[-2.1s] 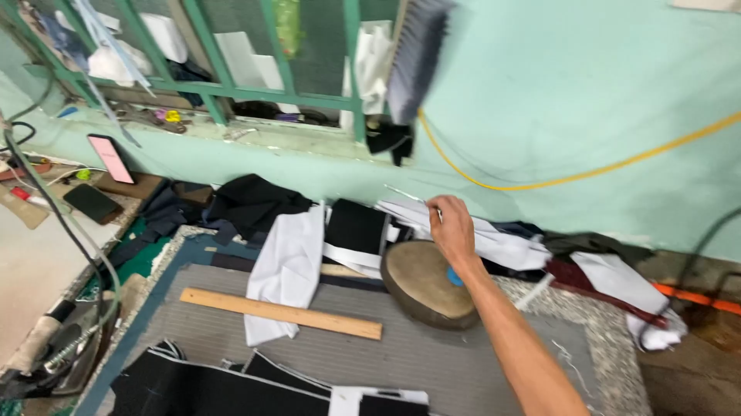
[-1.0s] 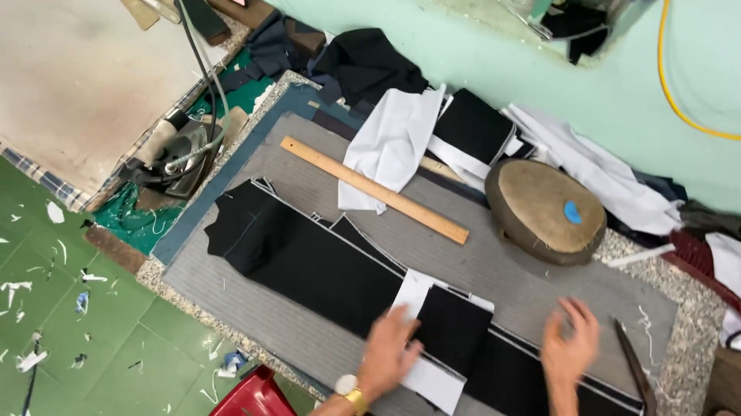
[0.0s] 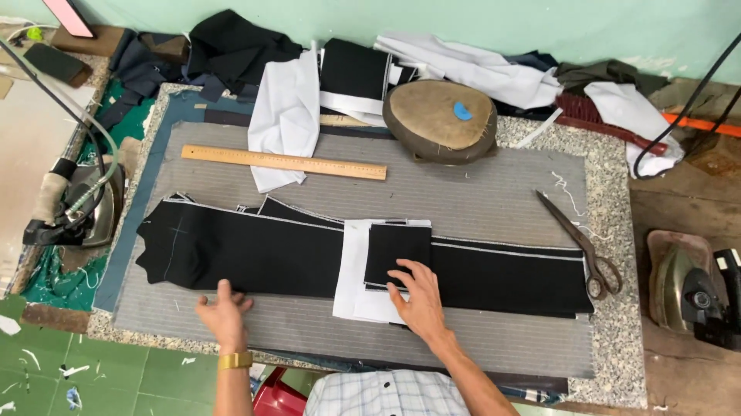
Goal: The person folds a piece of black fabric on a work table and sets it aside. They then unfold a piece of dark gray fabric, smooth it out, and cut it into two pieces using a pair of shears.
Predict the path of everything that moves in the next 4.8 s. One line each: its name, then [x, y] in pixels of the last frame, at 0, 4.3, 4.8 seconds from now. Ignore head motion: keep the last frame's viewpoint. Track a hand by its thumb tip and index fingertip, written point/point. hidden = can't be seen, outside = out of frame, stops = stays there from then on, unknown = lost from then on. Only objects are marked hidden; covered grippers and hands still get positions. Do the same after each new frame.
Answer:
narrow black fabric strip with chalk cross: [241, 52] [234, 58] [227, 154]
left hand: [223, 282]/[207, 294] [222, 71]/[223, 74] [290, 219]/[289, 232]

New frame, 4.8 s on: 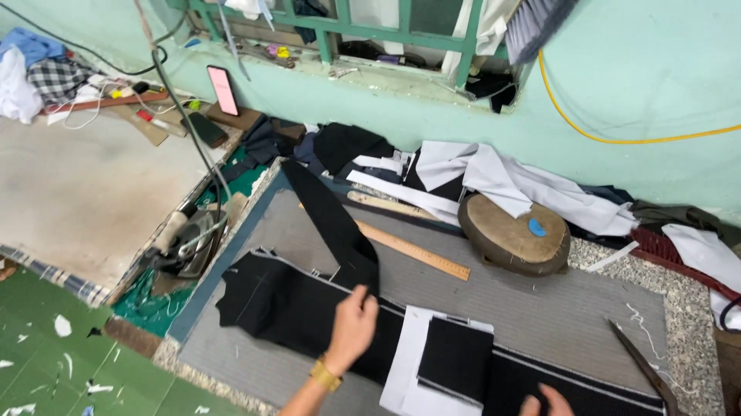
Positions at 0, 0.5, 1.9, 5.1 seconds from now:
narrow black fabric strip with chalk cross: [338, 231] [412, 325] [439, 334] [445, 364]
wide black fabric piece: [347, 146] [347, 146] [347, 146] [292, 123]
left hand: [372, 298]/[368, 309] [438, 393]/[443, 400] [361, 276]/[364, 270] [259, 104]/[255, 103]
right hand: [532, 398]/[541, 383] [500, 397]/[449, 392] outside/[560, 408] unknown

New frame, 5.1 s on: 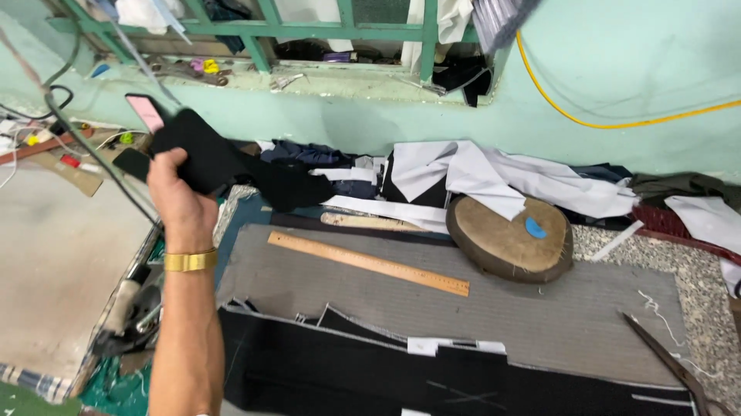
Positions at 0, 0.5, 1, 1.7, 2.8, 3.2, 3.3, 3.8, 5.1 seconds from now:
wide black fabric piece: [232, 165] [346, 309] outside [474, 403] [465, 397] stops
large tailor's shears: [671, 364] [671, 364] [671, 364] [671, 364] [671, 364] [671, 364] [671, 364] [682, 358] [704, 369]
left hand: [182, 153]/[177, 151] [316, 302]/[322, 272] outside [333, 413]/[329, 404] [326, 386]/[317, 379] [313, 401]/[301, 387] [318, 402]/[310, 390] [326, 409]/[314, 390] [259, 411]/[242, 415]

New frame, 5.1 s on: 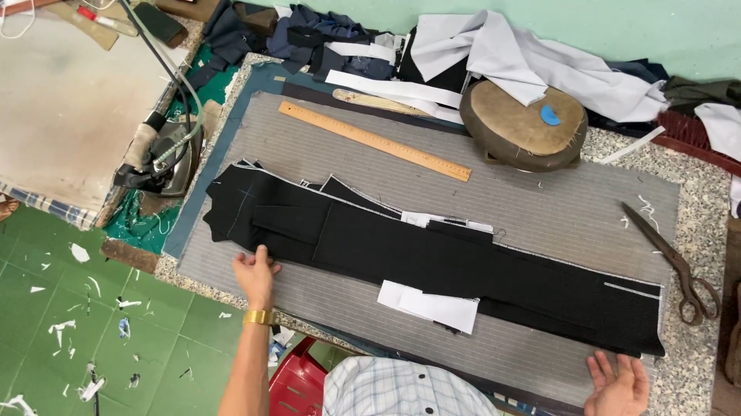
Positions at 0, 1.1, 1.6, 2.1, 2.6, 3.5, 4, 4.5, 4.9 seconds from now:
left hand: [262, 246]/[248, 250] [266, 221]/[263, 222] [267, 221]/[261, 219] [265, 222]/[261, 222] stops
right hand: [624, 362]/[633, 360] [618, 356]/[622, 354] stops

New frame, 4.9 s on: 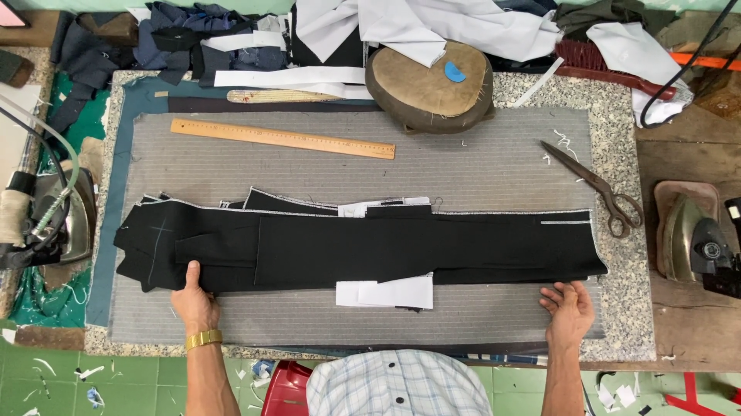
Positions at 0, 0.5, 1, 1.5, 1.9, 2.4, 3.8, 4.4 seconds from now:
right hand: [567, 285]/[570, 282] [567, 285]/[571, 283] [567, 284]/[570, 282] [567, 285]/[570, 281] [568, 285]/[571, 281] [567, 285]/[572, 282] [567, 260]/[567, 268] [565, 259]/[574, 260]

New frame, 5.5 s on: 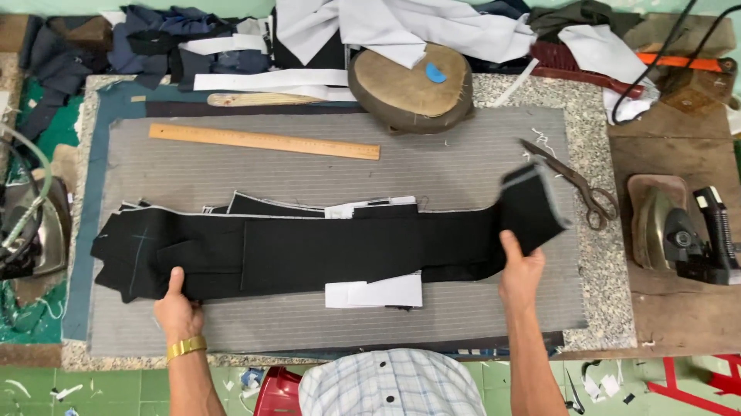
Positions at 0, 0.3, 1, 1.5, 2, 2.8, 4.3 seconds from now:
black trouser panels with white edging: [330, 252] [302, 254] [304, 257] [366, 247] [385, 248] [388, 257] [435, 264]
black and white pocket pieces: [374, 292] [374, 292] [374, 292] [374, 292] [374, 292] [375, 317] [388, 326]
wide black fabric piece: [382, 246] [290, 254] [286, 258] hidden hidden hidden hidden
left hand: [178, 266]/[174, 273] [179, 269]/[173, 275] [178, 266]/[161, 273] [374, 301]/[371, 274] [368, 287]/[356, 266] [317, 271]/[293, 258] [398, 285]/[387, 262]
right hand: [501, 232]/[512, 223] [382, 288]/[379, 254] [476, 258]/[463, 255] [475, 260]/[463, 256] [484, 258]/[465, 265] [487, 258]/[469, 258] [445, 275]/[445, 281]

